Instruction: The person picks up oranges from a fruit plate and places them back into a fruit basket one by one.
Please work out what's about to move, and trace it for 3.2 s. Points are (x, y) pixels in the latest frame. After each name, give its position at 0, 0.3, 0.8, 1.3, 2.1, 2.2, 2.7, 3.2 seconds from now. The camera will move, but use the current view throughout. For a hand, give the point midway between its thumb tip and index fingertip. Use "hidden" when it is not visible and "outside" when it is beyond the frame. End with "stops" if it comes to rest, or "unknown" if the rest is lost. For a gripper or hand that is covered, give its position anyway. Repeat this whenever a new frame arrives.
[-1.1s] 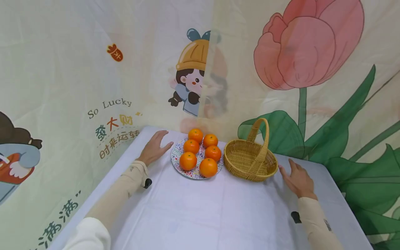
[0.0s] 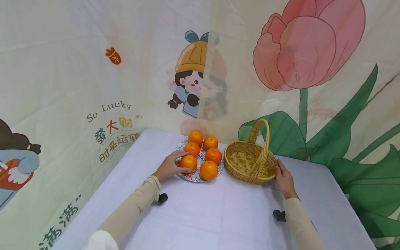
orange: (188, 163) (188, 163) (188, 164) (191, 156) (228, 146) (231, 146) (240, 147) (248, 149)
left hand: (188, 163) (188, 163) (188, 163) (190, 155) (228, 145) (231, 145) (241, 147) (248, 150)

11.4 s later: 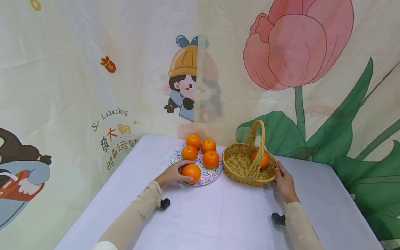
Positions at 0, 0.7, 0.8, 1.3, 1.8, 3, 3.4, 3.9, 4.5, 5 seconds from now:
orange: (191, 174) (192, 166) (194, 164) (207, 155) (219, 151) (241, 153) (242, 152) (245, 152) (247, 154) (248, 155)
left hand: (192, 171) (193, 165) (194, 162) (207, 153) (221, 149) (243, 153) (244, 152) (246, 152) (247, 156) (247, 157)

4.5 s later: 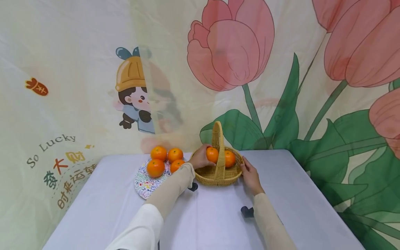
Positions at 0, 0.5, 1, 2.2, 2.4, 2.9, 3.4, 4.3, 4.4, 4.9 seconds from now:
left hand: (213, 157) (213, 158) (216, 160) (213, 155) (208, 152) (194, 147) (172, 149) (156, 157) (155, 158) (156, 165)

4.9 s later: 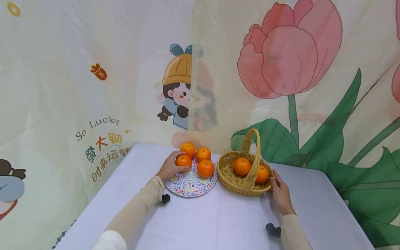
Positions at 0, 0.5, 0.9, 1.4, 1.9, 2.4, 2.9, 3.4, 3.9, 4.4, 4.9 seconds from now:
orange: (184, 162) (183, 162) (184, 161) (186, 157) (196, 154) (215, 153) (229, 160) (235, 166) (239, 170) (239, 172) (239, 175)
left hand: (186, 161) (186, 161) (185, 160) (188, 156) (198, 152) (217, 152) (232, 159) (239, 165) (243, 171) (242, 176) (241, 177)

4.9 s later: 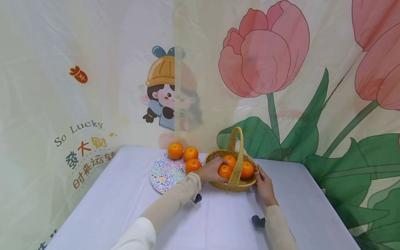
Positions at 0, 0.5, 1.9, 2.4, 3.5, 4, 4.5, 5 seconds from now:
orange: (193, 167) (193, 167) (193, 167) (193, 167) (193, 168) (192, 167) (194, 162) (203, 157)
left hand: (227, 174) (227, 175) (200, 156) (195, 160) (195, 168) (194, 166) (196, 161) (204, 156)

